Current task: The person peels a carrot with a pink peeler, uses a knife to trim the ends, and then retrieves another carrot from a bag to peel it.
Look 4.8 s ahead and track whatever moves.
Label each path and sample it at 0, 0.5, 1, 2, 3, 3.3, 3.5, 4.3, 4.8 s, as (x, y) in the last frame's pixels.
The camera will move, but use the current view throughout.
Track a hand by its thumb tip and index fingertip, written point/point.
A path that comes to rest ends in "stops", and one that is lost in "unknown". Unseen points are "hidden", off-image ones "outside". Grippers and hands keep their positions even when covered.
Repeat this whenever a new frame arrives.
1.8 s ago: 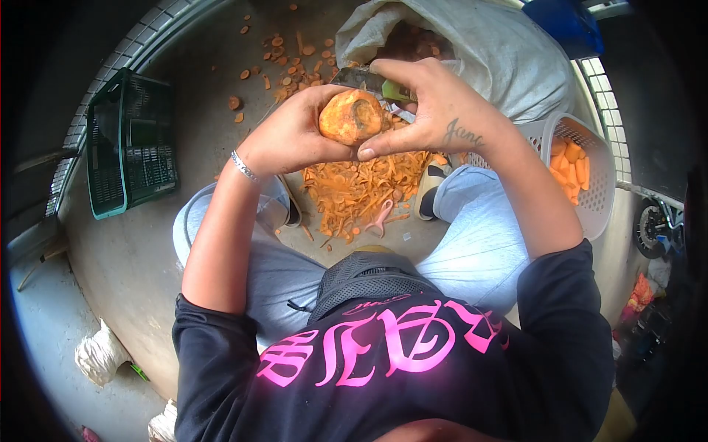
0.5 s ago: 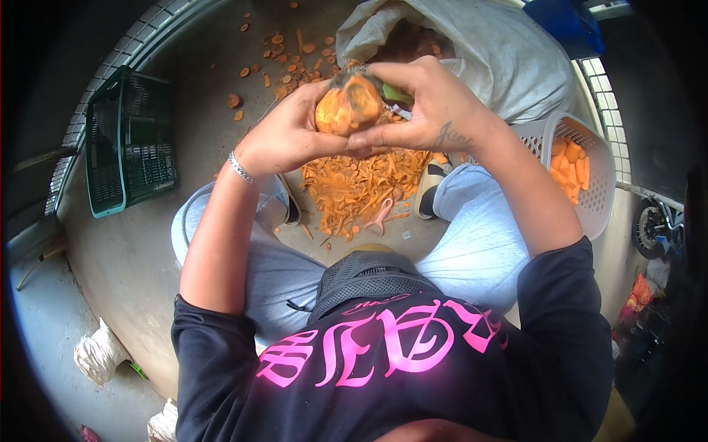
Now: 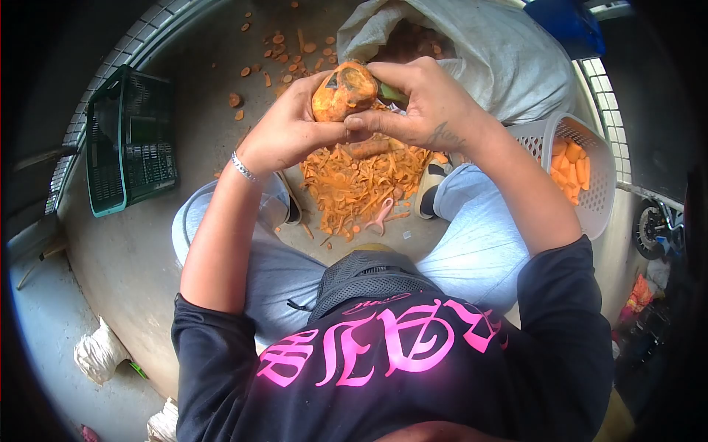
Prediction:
thick orange carrot: (343, 93) (336, 77) (344, 73) (354, 91) (341, 72) (349, 73) (355, 75) (360, 80) (350, 63)
green-handled knife: (387, 92) (384, 84) (408, 137) (400, 70) (394, 69) (406, 67) (414, 65) (409, 71) (416, 75)
left hand: (356, 126)/(361, 92) (359, 97)/(346, 68) (344, 95)/(324, 68) (381, 122)/(369, 92) (303, 46)/(351, 58) (308, 52)/(351, 55) (307, 55)/(355, 58) (308, 55)/(366, 69) (322, 55)/(363, 65)
right hand: (355, 124)/(370, 93) (347, 109)/(364, 84) (356, 91)/(369, 108) (379, 127)/(378, 59) (349, 122)/(363, 60) (357, 111)/(374, 52) (363, 117)/(369, 54) (365, 122)/(374, 65) (384, 71)/(366, 75)

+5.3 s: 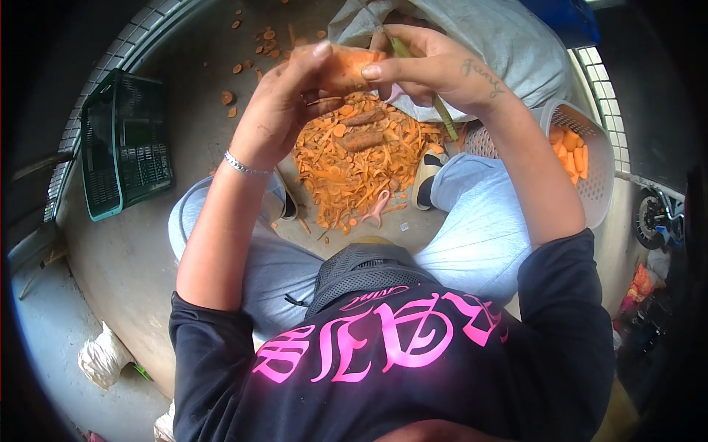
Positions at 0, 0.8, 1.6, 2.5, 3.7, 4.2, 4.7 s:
thick orange carrot: (345, 69) (325, 71) (286, 59) (312, 61) (340, 92) (360, 103) (365, 113)
green-handled knife: (409, 64) (427, 70) hidden (424, 125) stops
light pink Y-peeler: hidden (400, 87) (400, 87) (380, 35) (449, 27) (397, 90) (395, 96)
left hand: (317, 46)/(340, 56) (304, 39)/(346, 64) (257, 34)/(306, 44) (288, 36)/(333, 53) (321, 55)/(367, 79) (341, 71)/(379, 88) (350, 75)/(386, 90)
right hand: (366, 73)/(372, 64) (381, 56)/(378, 49) (394, 120)/(392, 103) (399, 44)/(395, 34) outside/(457, 18) (383, 64)/(425, 67) (379, 71)/(419, 71)

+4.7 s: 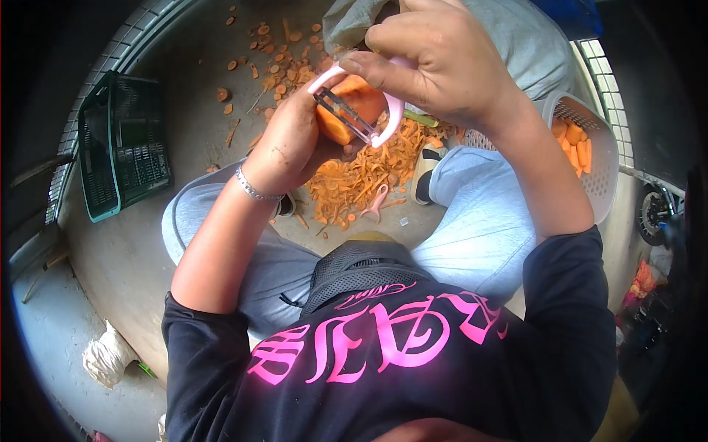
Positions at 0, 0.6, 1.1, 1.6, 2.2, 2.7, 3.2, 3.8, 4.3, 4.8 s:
thick orange carrot: (350, 108) (342, 101) (356, 102) (360, 102) (350, 99) (351, 101) (353, 106) (339, 103) (349, 111) (346, 123)
light pink Y-peeler: (374, 88) (403, 65) (382, 93) (384, 95) (403, 78) (385, 90) (383, 98) (393, 83) (385, 105) (427, 20)
left hand: (331, 68)/(372, 82) (318, 54)/(380, 93) (336, 61)/(383, 95) (345, 77)/(371, 67) (332, 58)/(379, 93) (332, 70)/(373, 86) (336, 78)/(374, 97) (320, 58)/(369, 98) (330, 80)/(372, 106) (331, 71)/(381, 104)
right hand: (356, 63)/(404, 61) (409, 7)/(418, 13) (384, 44)/(391, 29) (375, 49)/(382, 30) (399, 25)/(413, 13) (371, 48)/(390, 22) (371, 57)/(387, 29) (386, 30)/(409, 11) (370, 63)/(379, 17) outside

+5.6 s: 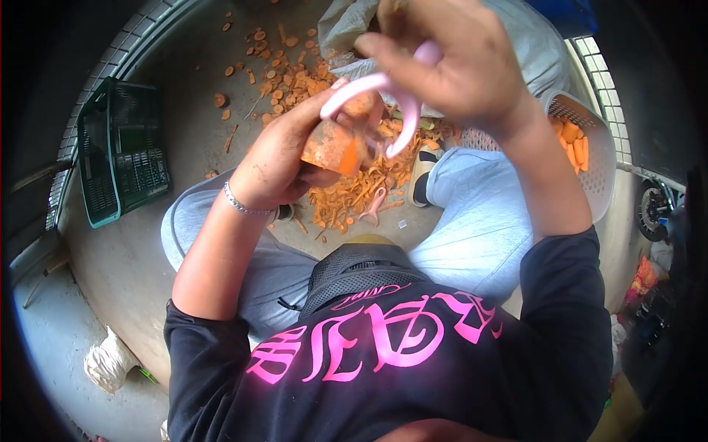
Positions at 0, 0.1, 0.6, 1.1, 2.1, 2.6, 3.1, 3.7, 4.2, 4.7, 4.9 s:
thick orange carrot: (341, 133) (335, 131) (333, 119) (334, 129) (341, 126) (330, 127) (342, 131) (338, 128) (338, 123) (339, 130) (335, 135)
light pink Y-peeler: (387, 93) (406, 51) (377, 111) (365, 129) (366, 125) (398, 52) (368, 129) (409, 57) (368, 129) (364, 130) (396, 58)
left hand: (326, 80)/(369, 102) (325, 80)/(369, 107) (314, 80)/(366, 97) (328, 81)/(365, 119) (323, 86)/(364, 112) (316, 86)/(359, 111) (322, 69)/(368, 93) (324, 73)/(370, 99) (326, 84)/(360, 104) (342, 109)/(355, 107) (325, 83)/(363, 113)
right hand: (376, 40)/(393, 14) (396, 5)/outside (370, 57)/(387, 28) (350, 86)/(363, 48) (353, 88)/(364, 47) (391, 13)/(417, 0) (357, 79)/(374, 43) (412, 6)/(434, 3) (349, 91)/(367, 54) (350, 93)/(362, 57) (385, 18)/(408, 5)

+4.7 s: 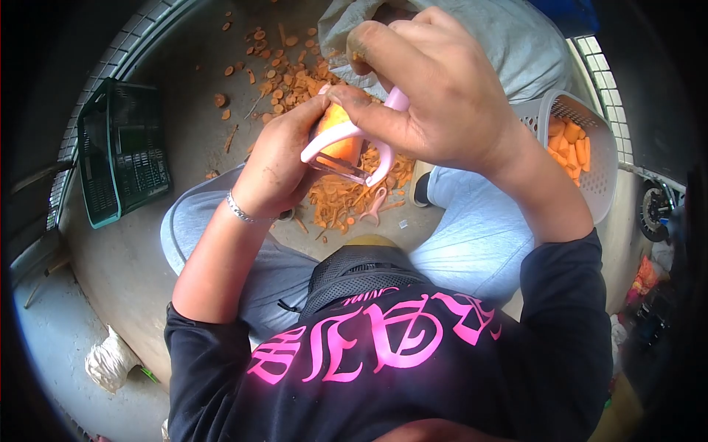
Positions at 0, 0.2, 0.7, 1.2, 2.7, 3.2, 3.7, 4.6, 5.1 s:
light pink Y-peeler: (363, 135) (396, 59) (396, 82) (363, 131) (366, 124) (415, 33) (359, 130) (360, 138) (408, 30)
left hand: (341, 111)/(354, 109) (323, 85)/(363, 115) (326, 82)/(368, 102) (317, 87)/(358, 105) (324, 83)/(365, 94) (315, 82)/(363, 104) (332, 96)/(362, 99) (354, 128)/(361, 109) (324, 87)/(370, 128)
right hand: (349, 96)/(361, 59) (384, 18)/(408, 5) (388, 37)/(410, 20) (348, 98)/(364, 61) (350, 84)/(361, 43) outside (348, 88)/(362, 61) (352, 97)/(360, 55) outside

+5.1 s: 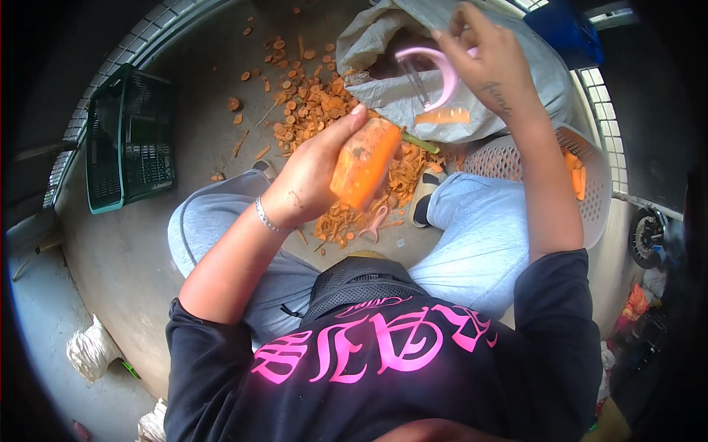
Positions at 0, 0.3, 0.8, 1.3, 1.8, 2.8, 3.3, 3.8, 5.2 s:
thick orange carrot: (365, 161) (362, 151) (368, 154) (363, 163) (366, 169) (363, 155) (359, 180) (362, 156) (361, 155)
light pink Y-peeler: (436, 64) (403, 141) (393, 152) (412, 139) (404, 148) (391, 161) (412, 123) (403, 150) (397, 140)
left hand: (359, 106)/(393, 147) (352, 92)/(397, 119) (365, 125)/(379, 133) (359, 106)/(398, 140) (365, 123)/(389, 145) (358, 111)/(390, 140) (364, 123)/(387, 155) (352, 108)/(393, 127) (352, 107)/(385, 126)
right hand: (439, 35)/(458, 37) (402, 96)/(416, 73) (382, 117)/(389, 78) (411, 86)/(427, 74) (400, 99)/(411, 79) (390, 121)/(401, 102) (410, 72)/(422, 57) (399, 109)/(410, 80) (393, 98)/(406, 81)

